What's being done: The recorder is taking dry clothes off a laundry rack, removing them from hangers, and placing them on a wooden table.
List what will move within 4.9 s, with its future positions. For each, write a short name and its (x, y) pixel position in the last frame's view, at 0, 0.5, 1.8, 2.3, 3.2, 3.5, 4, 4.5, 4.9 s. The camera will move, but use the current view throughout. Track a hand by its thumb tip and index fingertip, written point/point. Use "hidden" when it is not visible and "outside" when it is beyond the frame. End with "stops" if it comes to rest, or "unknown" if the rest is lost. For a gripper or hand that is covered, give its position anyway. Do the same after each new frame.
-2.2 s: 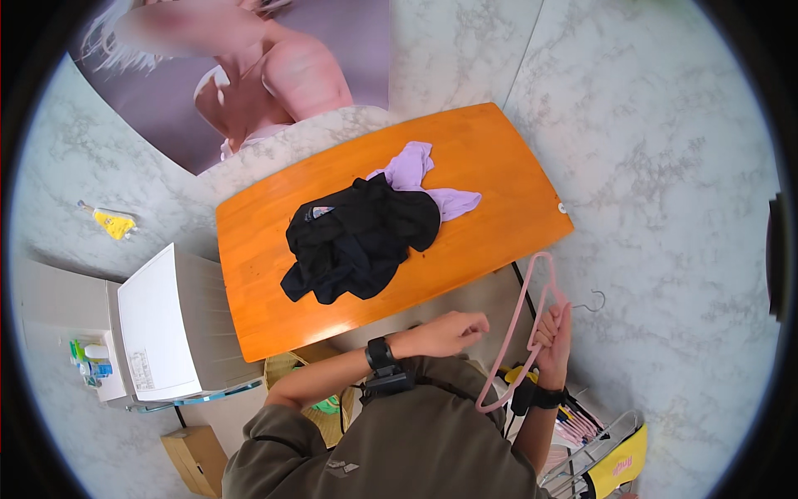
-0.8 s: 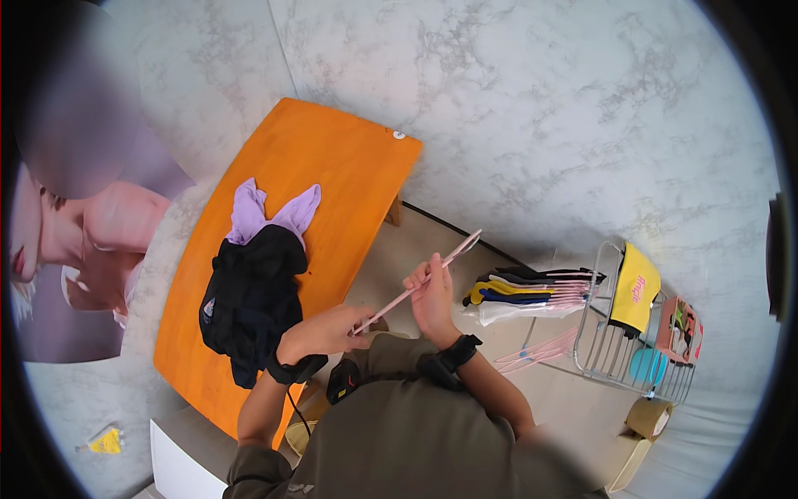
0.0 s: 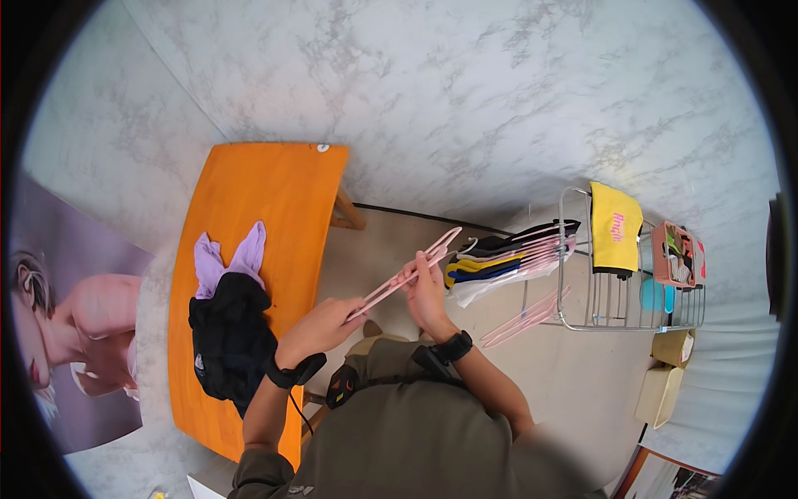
pink plastic hanger: (403, 278) (452, 256) (507, 305) (503, 315) (512, 312) hidden hidden hidden hidden
pink plastic hanger: hidden hidden (528, 267) (523, 273) (515, 279) (501, 276) (432, 272) (391, 286) (389, 280)
white T-shirt: (493, 286) (493, 286) (491, 284) (487, 293) (472, 292) (451, 284) (395, 285) (374, 298) (382, 294)
left hand: (365, 319)/(363, 314) (393, 287)/(385, 286) (483, 294)/(490, 285) (489, 299)/(496, 291) (473, 280)/(487, 273) (442, 272)/(456, 270) (361, 298)/(368, 293) (342, 305)/(338, 298) (364, 288)/(352, 280)
right hand: (420, 255)/(414, 260) (482, 250)/(471, 256) (516, 299)/(509, 300) (515, 308)/(508, 310) (517, 307)/(526, 307) (519, 293)/(518, 290) (437, 263)/(455, 239) (390, 289)/(398, 282) (392, 282)/(402, 276)

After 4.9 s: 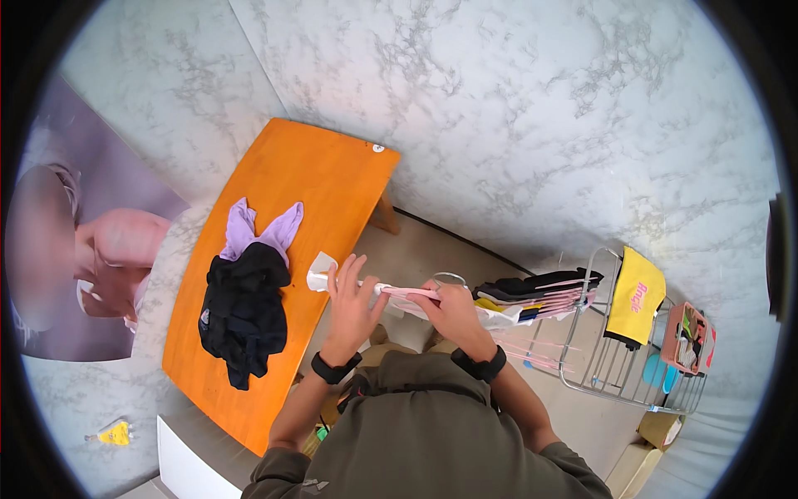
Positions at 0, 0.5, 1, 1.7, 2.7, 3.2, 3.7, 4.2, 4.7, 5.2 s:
pink plastic hanger: (409, 293) (421, 291) (409, 281) (411, 282) (477, 160) (496, 140) (287, 298) (298, 297) (294, 310) (312, 319)
white T-shirt: (399, 303) (399, 307) (384, 301) (358, 296) (403, 326) (320, 301) (155, 323) (233, 295) (242, 292) (241, 292)
left hand: (384, 294)/(375, 284) (381, 292)/(384, 274) (372, 283)/(376, 265) (293, 272)/(298, 252) (396, 357)/(425, 323) (324, 322)/(332, 305) (163, 333)/(152, 320) (258, 309)/(243, 300) (268, 303)/(260, 296) (265, 329)/(245, 310)
right hand: (412, 296)/(422, 292) (424, 297)/(431, 292) (426, 286)/(433, 285) (443, 286)/(442, 280) (520, 245)/(484, 246) (545, 221)/(510, 204) (321, 287)/(323, 296) (323, 299)/(321, 302) (324, 314)/(319, 315) (352, 317)/(349, 313)

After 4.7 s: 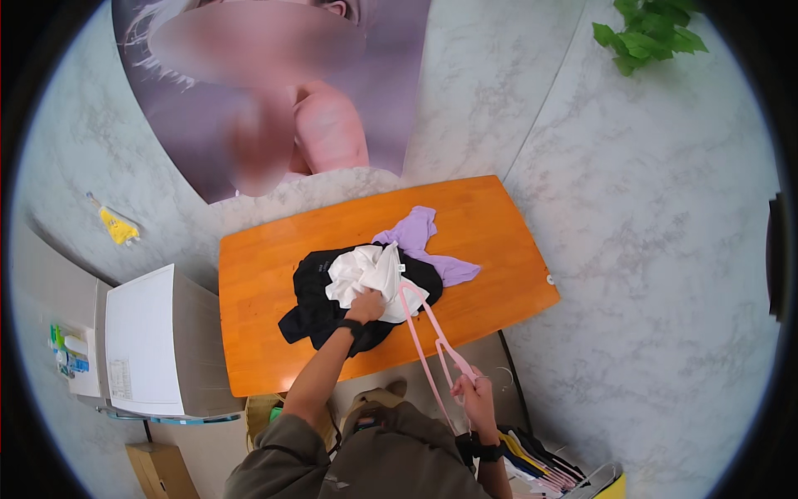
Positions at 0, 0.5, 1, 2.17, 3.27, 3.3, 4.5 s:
pink plastic hanger: (439, 352) (451, 372) (531, 443) outside outside outside hidden
left hand: (381, 307)/(377, 294) (406, 346)/(402, 315) (524, 403)/(514, 411) (438, 398)/(437, 395) (434, 396)/(432, 395) (434, 396)/(433, 395) (424, 383)/(421, 383)
right hand: (463, 377)/(455, 373) (482, 396)/(477, 390) (540, 457)/(537, 456) (520, 495)/(529, 492) outside outside (520, 487)/(514, 488)

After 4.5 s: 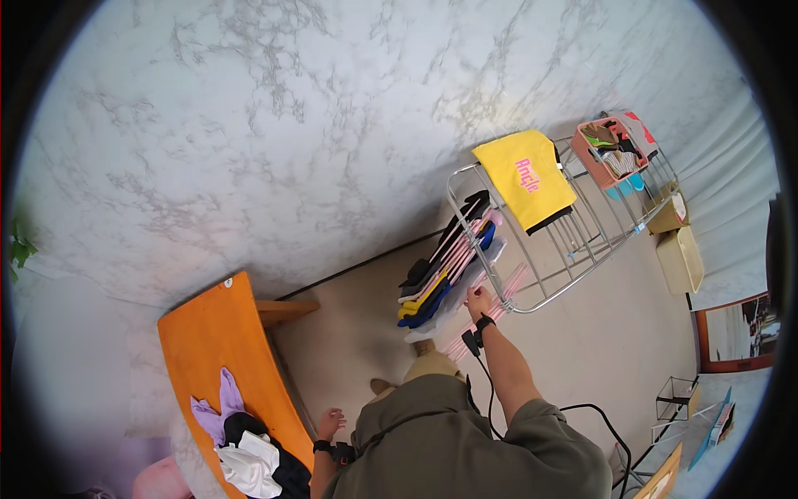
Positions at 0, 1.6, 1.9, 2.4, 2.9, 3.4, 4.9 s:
pink plastic hanger: (468, 296) (283, 371) (271, 384) (301, 376) (322, 429) (303, 412) (433, 346)
white T-shirt with red numbers: (451, 306) (257, 425) (255, 433) (248, 409) (260, 442) outside (249, 462)
left hand: (339, 412)/(341, 411) (263, 394)/(248, 391) (269, 426)/(268, 417) (270, 429)/(262, 413) (248, 432)/(233, 418) outside (319, 389)/(315, 381)
right hand: (471, 288)/(473, 292) (287, 363)/(285, 366) (278, 352)/(279, 353) (281, 347)/(289, 358) (318, 423)/(334, 426) (310, 400)/(329, 402) (446, 318)/(442, 328)

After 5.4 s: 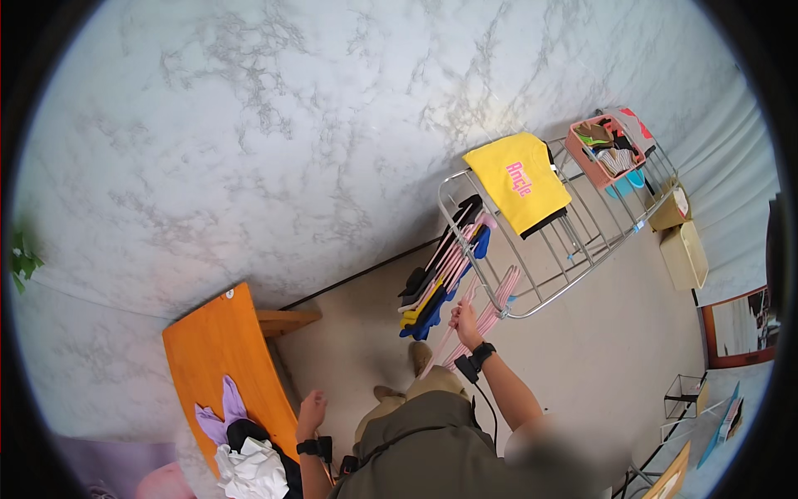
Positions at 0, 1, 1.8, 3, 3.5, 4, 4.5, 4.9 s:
pink plastic hanger: (455, 324) (469, 327) (475, 323) (483, 321) hidden hidden hidden hidden
pink plastic hanger: hidden hidden hidden hidden hidden (454, 278) (453, 283) (428, 302)
blue T-shirt: (431, 314) (431, 314) (431, 314) (431, 314) (431, 314) (431, 314) (439, 307) (418, 326)
right hand: (463, 297)/(458, 305) (487, 303)/(472, 311) (500, 296)/(477, 308) (480, 309)/(494, 303) (457, 309)/(476, 296) (459, 274)/(471, 271) (462, 270)/(461, 276) (416, 298)/(416, 302)

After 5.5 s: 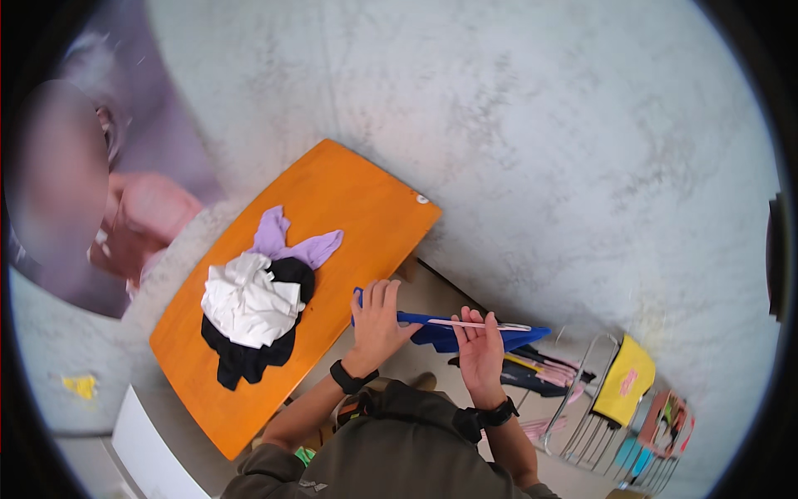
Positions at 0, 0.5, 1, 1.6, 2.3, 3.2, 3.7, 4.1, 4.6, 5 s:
pink plastic hanger: (461, 323) (415, 309) (472, 337) (446, 382) (418, 360) (489, 383) (505, 413) (503, 411) (506, 413) (496, 407)
blue T-shirt: (446, 333) (390, 315) (392, 284) (361, 316) (184, 284) (250, 291) (257, 285) stops
left hand: (417, 324)/(398, 288) (329, 308)/(337, 295) (364, 292)/(370, 272) (335, 285)/(343, 274) (124, 247)/(116, 234) (254, 289)/(235, 265) (393, 341)/(396, 321) (380, 347)/(381, 337) (364, 360)/(363, 359) (370, 354)/(369, 352)
right hand: (493, 317)/(485, 318) (485, 291)/(475, 302) (494, 304)/(492, 318) (485, 382)/(486, 389) (453, 366)/(453, 377) (510, 374)/(499, 387) (539, 401)/(527, 407) (539, 401)/(529, 406) (531, 401)/(524, 404) (505, 406)/(505, 406)

